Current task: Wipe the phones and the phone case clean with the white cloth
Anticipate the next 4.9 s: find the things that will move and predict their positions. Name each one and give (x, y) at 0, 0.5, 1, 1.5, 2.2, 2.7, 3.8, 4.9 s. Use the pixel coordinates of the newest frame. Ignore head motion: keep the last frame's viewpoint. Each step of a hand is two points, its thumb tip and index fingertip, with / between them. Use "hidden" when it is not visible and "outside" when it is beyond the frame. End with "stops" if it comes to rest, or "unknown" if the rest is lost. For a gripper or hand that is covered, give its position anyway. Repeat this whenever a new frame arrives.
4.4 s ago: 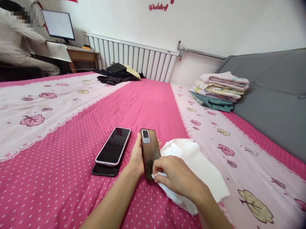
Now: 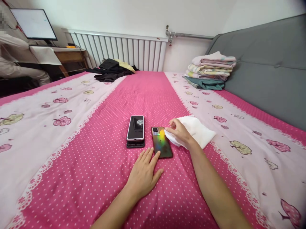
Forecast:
white cloth: (193, 132) (193, 133) (194, 131) (193, 132) (191, 135) (185, 131) (188, 134) (189, 134)
right hand: (165, 128)/(168, 126) (166, 142)/(166, 141) (163, 131)/(162, 132) (161, 130)/(161, 130) (164, 153)/(159, 151) (153, 137)/(149, 137) (167, 148)/(163, 148) (163, 142)/(161, 141)

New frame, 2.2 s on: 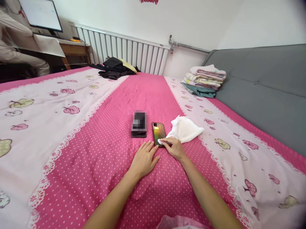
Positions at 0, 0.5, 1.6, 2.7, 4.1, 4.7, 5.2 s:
left hand: (159, 157)/(158, 146) (159, 156)/(158, 146) (156, 153)/(156, 151) (156, 152)/(157, 150) (155, 147)/(172, 139) (163, 138)/(161, 126) (160, 136)/(157, 122)
right hand: (162, 142)/(159, 140) (154, 130)/(150, 129) (165, 139)/(162, 139) (162, 134)/(160, 133) (164, 129)/(163, 129) stops

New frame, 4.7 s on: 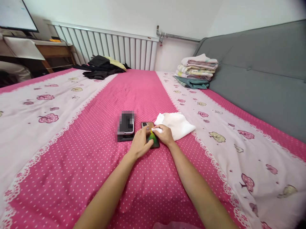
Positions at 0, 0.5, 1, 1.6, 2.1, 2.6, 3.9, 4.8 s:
left hand: (151, 140)/(149, 127) (147, 139)/(143, 124) (154, 143)/(152, 124) (135, 142)/(135, 134) (130, 150)/(132, 151) stops
right hand: (154, 129)/(153, 129) (153, 131)/(152, 130) (156, 130)/(159, 130) (154, 130)/(154, 128) (151, 133)/(148, 133) (153, 131)/(151, 131) (149, 139)/(147, 140) (149, 129)/(148, 129)

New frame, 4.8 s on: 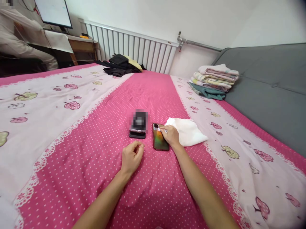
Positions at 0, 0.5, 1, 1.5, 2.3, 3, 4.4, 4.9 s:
right hand: (161, 129)/(159, 130) (161, 132)/(160, 132) (161, 123)/(163, 123) (161, 129)/(160, 129) (162, 138)/(161, 138) (162, 130)/(161, 130) (153, 142)/(151, 142) (154, 130)/(152, 130)

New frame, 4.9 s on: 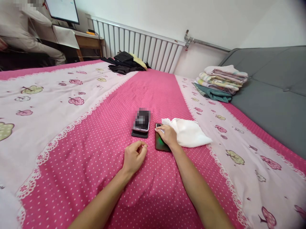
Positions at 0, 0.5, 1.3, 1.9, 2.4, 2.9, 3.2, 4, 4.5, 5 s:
left hand: (145, 146)/(146, 150) (145, 146)/(146, 150) (145, 146)/(146, 150) (144, 146)/(146, 150) (144, 146)/(145, 150) (142, 144)/(143, 146) (122, 133)/(122, 134) (125, 136)/(119, 130) stops
right hand: (157, 129)/(155, 129) (155, 140)/(154, 140) (160, 137)/(159, 136) (157, 147)/(156, 146) (166, 153)/(163, 152) (167, 138)/(167, 138) stops

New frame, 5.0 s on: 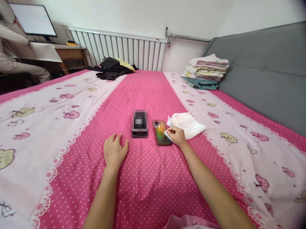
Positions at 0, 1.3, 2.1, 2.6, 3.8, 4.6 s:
phone with brown iridescent back: (162, 133) (162, 133) (162, 133) (162, 133) (158, 124) (157, 117)
left hand: (127, 140)/(120, 135) (139, 145)/(137, 137) (139, 145)/(137, 138) (140, 145)/(137, 138) (139, 145)/(137, 138) (145, 143)/(147, 140)
right hand: (167, 131)/(166, 133) (167, 131)/(166, 133) (167, 131)/(166, 133) (166, 132)/(166, 133) (162, 133)/(162, 131) (163, 127)/(161, 124)

